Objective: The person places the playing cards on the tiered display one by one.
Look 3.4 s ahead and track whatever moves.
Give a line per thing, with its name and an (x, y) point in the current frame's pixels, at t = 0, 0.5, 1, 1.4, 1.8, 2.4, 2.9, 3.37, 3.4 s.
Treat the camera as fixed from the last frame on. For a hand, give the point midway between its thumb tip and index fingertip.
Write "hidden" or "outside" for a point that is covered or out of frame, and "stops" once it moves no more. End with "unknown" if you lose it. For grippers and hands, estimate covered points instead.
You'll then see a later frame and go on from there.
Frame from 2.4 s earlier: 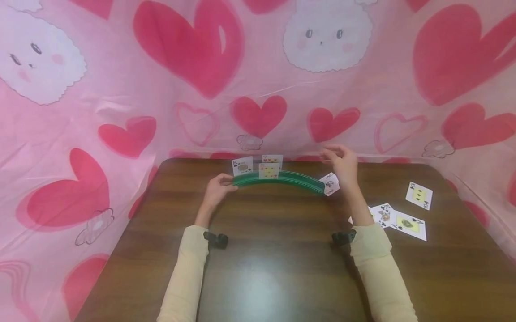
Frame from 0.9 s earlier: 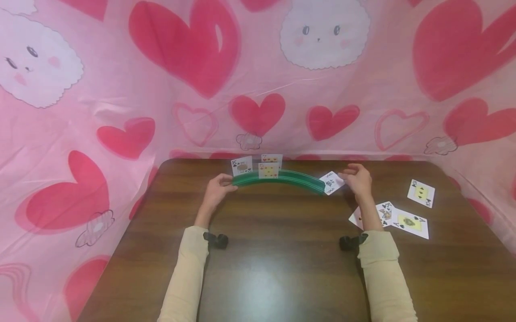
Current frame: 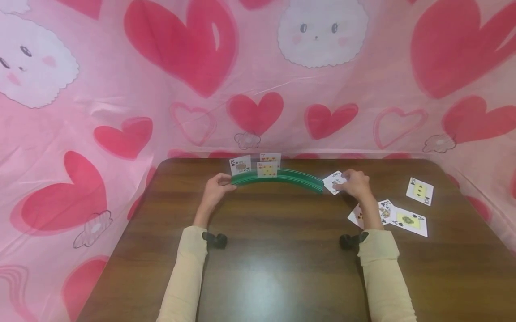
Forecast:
black-and-white joker playing card: (335, 182) (339, 181) (345, 176) (347, 170) (347, 161) (343, 152) (328, 150) (312, 149) (310, 149)
right hand: (341, 181) (347, 182) (355, 168) (355, 165) (354, 156) (352, 147) (339, 141) (322, 141) (321, 141)

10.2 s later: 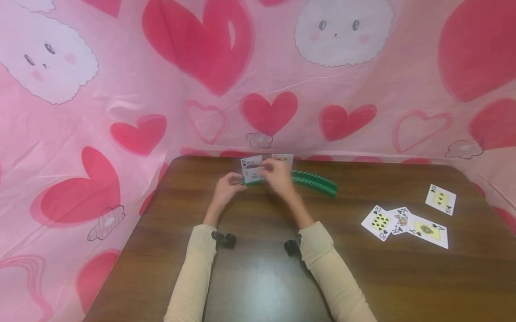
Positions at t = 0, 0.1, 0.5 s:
right hand: (259, 166) (262, 162) (294, 145)

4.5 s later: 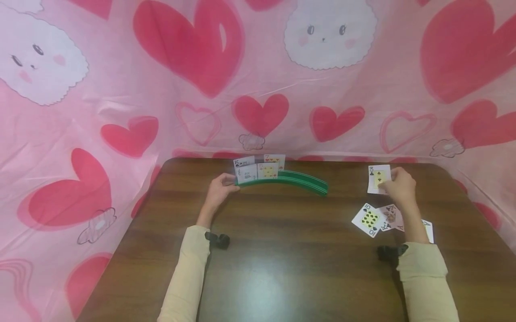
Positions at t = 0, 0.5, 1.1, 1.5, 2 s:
ten of clubs playing card: (379, 179) (374, 167) (341, 159) (317, 161) (301, 164)
right hand: (389, 181) (382, 166) (346, 158) (324, 157) (306, 161)

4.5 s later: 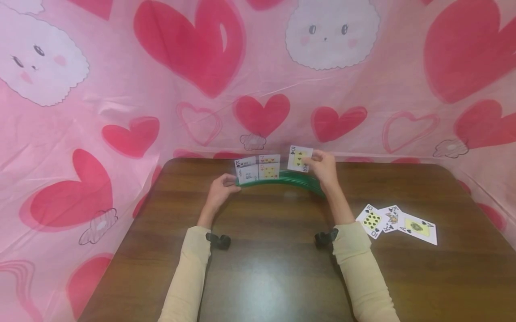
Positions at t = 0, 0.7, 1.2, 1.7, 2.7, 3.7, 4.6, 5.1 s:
right hand: (305, 157) (301, 159) (300, 159) (300, 159) (299, 160) (298, 165) (324, 164) (355, 187)

